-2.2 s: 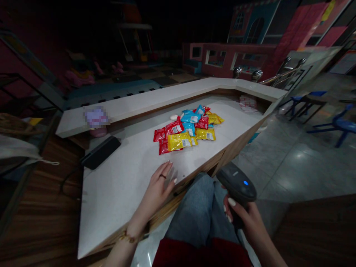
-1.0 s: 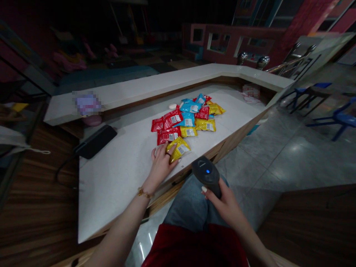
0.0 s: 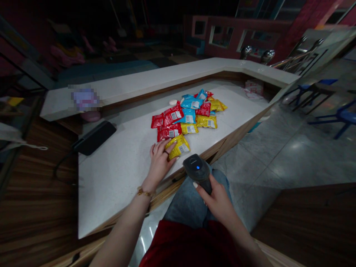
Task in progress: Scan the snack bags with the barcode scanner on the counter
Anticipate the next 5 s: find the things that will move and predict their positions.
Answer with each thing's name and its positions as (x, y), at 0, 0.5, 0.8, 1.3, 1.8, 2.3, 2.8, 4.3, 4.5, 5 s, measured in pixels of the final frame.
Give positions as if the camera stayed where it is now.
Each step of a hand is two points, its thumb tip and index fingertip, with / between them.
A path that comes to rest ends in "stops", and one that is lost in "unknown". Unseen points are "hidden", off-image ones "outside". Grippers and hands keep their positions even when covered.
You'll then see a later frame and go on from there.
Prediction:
yellow snack bag: (178, 147) (179, 147) (178, 146) (119, 151) (97, 169) stops
red snack bag: (169, 132) (169, 132) (169, 132) (169, 132) (171, 133) (176, 143) (178, 145) (116, 151) (111, 155) (111, 155)
left hand: (175, 156)/(176, 143) (175, 156)/(175, 143) (175, 155)/(175, 142) (122, 154)/(109, 147) (168, 145)/(165, 130) (174, 153)/(168, 138) (173, 154)/(171, 140) (125, 158)/(109, 146) (151, 150)/(143, 136) (174, 127)/(169, 110)

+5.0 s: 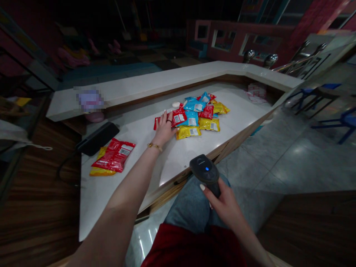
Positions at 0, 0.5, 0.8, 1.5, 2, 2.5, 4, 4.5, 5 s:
black handheld barcode scanner: (205, 172) (206, 173) (203, 173) (200, 175) (200, 176) (202, 175) (202, 175) (200, 176) (196, 171)
red snack bag: (178, 117) (177, 134) (179, 150) (180, 151) (179, 150) (157, 145) (130, 151) stops
red snack bag: (158, 123) (158, 123) (158, 123) (158, 123) (158, 123) (158, 123) (165, 135) (172, 146) (177, 152)
left hand: (176, 129)/(172, 112) (174, 141)/(170, 127) (177, 160)/(175, 145) (177, 160)/(177, 146) (175, 159)/(176, 147) (156, 152)/(151, 141) (171, 148)/(166, 137) (171, 156)/(167, 141) (177, 161)/(172, 145)
right hand: (202, 187)/(202, 181) (203, 187)/(203, 181) (200, 188)/(199, 182) (199, 191)/(197, 184) (199, 191)/(198, 186) (201, 190)/(200, 184) (202, 191)/(201, 187) (200, 192)/(198, 186) (195, 185)/(194, 181)

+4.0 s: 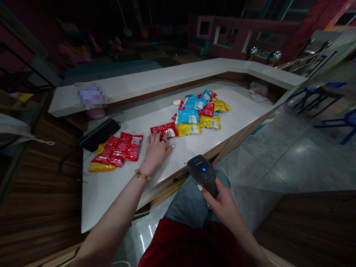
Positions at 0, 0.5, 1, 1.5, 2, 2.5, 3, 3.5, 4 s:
black handheld barcode scanner: (202, 172) (200, 173) (196, 168) (193, 171) (194, 171) (197, 172) (197, 172) (203, 170) (203, 169)
red snack bag: (165, 131) (172, 143) (177, 149) (176, 147) (175, 148) (146, 136) (112, 137) stops
yellow snack bag: (189, 130) (189, 130) (189, 130) (189, 130) (189, 130) (189, 130) (189, 130) (190, 129) (186, 143)
left hand: (171, 146)/(166, 134) (171, 153)/(167, 138) (177, 159)/(172, 142) (174, 157)/(170, 141) (172, 156)/(170, 142) (150, 145)/(138, 133) (143, 141)/(134, 130) (191, 144)/(190, 130) (183, 156)/(183, 144)
right hand: (201, 188)/(200, 184) (199, 189)/(197, 183) (194, 181)/(194, 178) (192, 186)/(190, 182) (193, 186)/(192, 182) (195, 187)/(195, 183) (194, 186)/(194, 181) (201, 184)/(200, 180) (200, 184)/(200, 179)

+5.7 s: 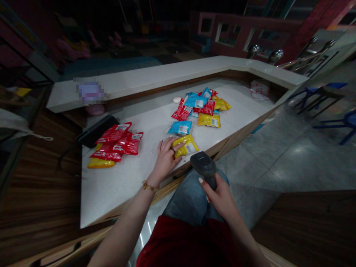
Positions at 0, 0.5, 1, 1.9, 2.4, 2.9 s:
yellow snack bag: (185, 146) (178, 147) (139, 133) (136, 133) stops
blue snack bag: (180, 128) (180, 128) (180, 128) (184, 137) (186, 142) (185, 143)
left hand: (180, 155)/(184, 144) (176, 156)/(176, 145) (142, 141)/(142, 131) (182, 144)/(183, 135) (181, 150)/(183, 140) (181, 152)/(183, 142)

